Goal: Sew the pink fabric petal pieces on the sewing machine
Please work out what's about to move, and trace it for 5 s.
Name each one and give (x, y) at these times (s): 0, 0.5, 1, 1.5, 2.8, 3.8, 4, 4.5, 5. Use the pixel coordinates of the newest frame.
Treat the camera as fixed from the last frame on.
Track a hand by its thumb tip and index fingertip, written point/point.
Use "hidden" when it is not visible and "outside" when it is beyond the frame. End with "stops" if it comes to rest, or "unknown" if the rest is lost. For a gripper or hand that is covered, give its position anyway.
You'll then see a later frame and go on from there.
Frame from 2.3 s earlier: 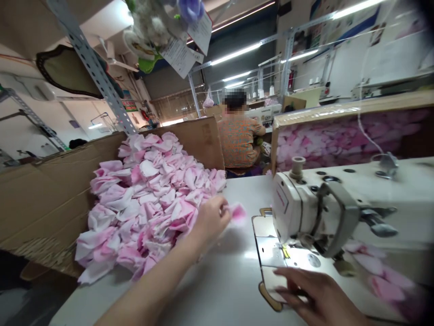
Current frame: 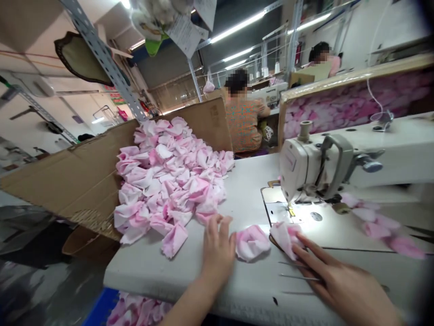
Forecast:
metal tweezers: (302, 279) (300, 277) (298, 275) hidden (312, 255) (315, 219) (309, 222) hidden hidden
pink-white fabric piece: (285, 238) (286, 239) (286, 239) (300, 217) (286, 201) (280, 203) (280, 204) (279, 196) (277, 196)
pink-white fabric piece: (252, 243) (247, 240) (249, 258) hidden hidden hidden hidden hidden hidden
left hand: (232, 231)/(231, 221) (250, 254)/(247, 253) (261, 270)/(266, 264) (329, 243)/(328, 242) (301, 219)/(302, 219) (292, 227)/(301, 222) (293, 228)/(302, 221) (290, 218)/(301, 214) (292, 216)/(300, 214)

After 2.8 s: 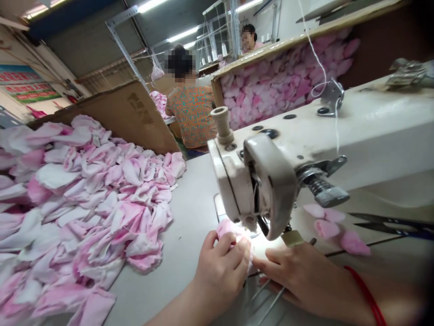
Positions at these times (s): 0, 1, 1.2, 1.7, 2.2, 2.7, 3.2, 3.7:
metal tweezers: (270, 297) (268, 237) (264, 241) hidden hidden hidden (421, 260) (348, 319)
pink-white fabric piece: (231, 232) (223, 239) (223, 240) (223, 223) (221, 224) (228, 225) (239, 233) (239, 250)
small pink fabric petal: (354, 243) (354, 243) (354, 243) (354, 243) (354, 243) (354, 243) (354, 243) (283, 294)
left hand: (251, 255)/(254, 247) (243, 265)/(254, 249) (244, 267)/(255, 249) (241, 248)/(253, 237) (243, 244)/(252, 236) (236, 253)/(255, 237) (257, 278)/(280, 268) (311, 317)/(291, 286)
right hand: (265, 280)/(254, 269) (284, 235)/(286, 237) (280, 239)/(286, 246) (279, 223)/(284, 232) unknown

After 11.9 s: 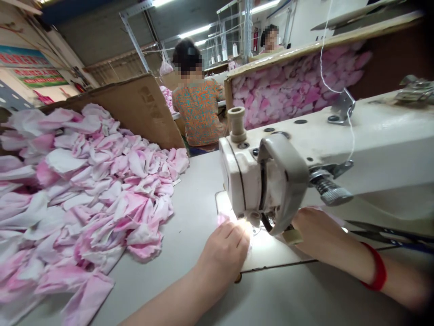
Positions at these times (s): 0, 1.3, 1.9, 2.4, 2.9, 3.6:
metal tweezers: hidden hidden hidden hidden (263, 252) (253, 287)
pink-white fabric piece: (224, 220) (232, 229) (226, 219) (225, 216) (230, 219) (232, 223)
left hand: (245, 241)/(251, 235) (246, 234)/(249, 235) (244, 237)/(251, 234) (243, 233)/(243, 237) (233, 237)/(237, 238) (243, 253)/(244, 250)
right hand: (279, 224)/(285, 236) (286, 222)/(295, 239) (277, 225)/(286, 236) (280, 222)/(287, 236) (268, 242)/(259, 240) (260, 266)/(247, 263)

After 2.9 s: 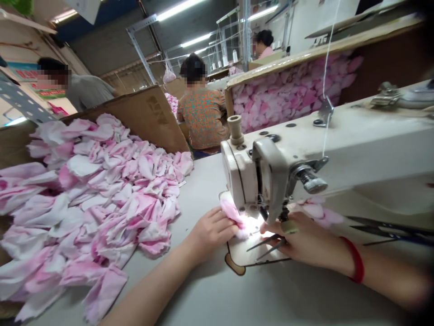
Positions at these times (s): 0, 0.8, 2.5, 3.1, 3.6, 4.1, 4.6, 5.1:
metal tweezers: (266, 246) (257, 278) hidden hidden hidden (377, 230) (381, 260) (285, 298)
pink-white fabric piece: (234, 216) (234, 220) (237, 221) (236, 218) (239, 219) (236, 221) (238, 227) (238, 227)
small pink fabric petal: (325, 220) (325, 220) (325, 220) (325, 220) (325, 220) (325, 220) (318, 245) (267, 315)
left hand: (236, 232)/(240, 233) (247, 247)/(247, 244) (246, 231)/(254, 227) (246, 230)/(251, 228) (245, 236)/(252, 225) (278, 258)/(290, 253) (312, 239)/(321, 236) (280, 325)/(268, 296)
right hand: (270, 237)/(262, 235) (263, 259)/(251, 256) (279, 218)/(286, 230) (279, 220)/(285, 230) (287, 200)/(296, 210) (391, 240)/(375, 230) (371, 270)/(352, 253) (268, 309)/(273, 319)

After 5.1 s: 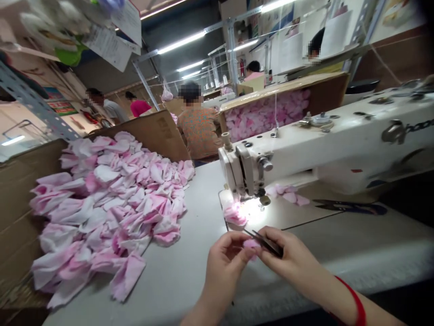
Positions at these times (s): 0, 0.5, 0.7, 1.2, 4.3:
metal tweezers: (263, 241) (266, 252) (267, 250) (272, 248) hidden
small pink fabric petal: (252, 247) (241, 248) (240, 249) (247, 248) hidden
left hand: (259, 250)/(253, 242) (242, 244)/(234, 234) (243, 245)/(235, 234) (252, 250)/(244, 235) (240, 211)/(244, 212)
right hand: (253, 247)/(257, 255) (275, 259)/(268, 254) (274, 253)/(268, 258) (279, 250)/(273, 255) (264, 205)/(269, 214)

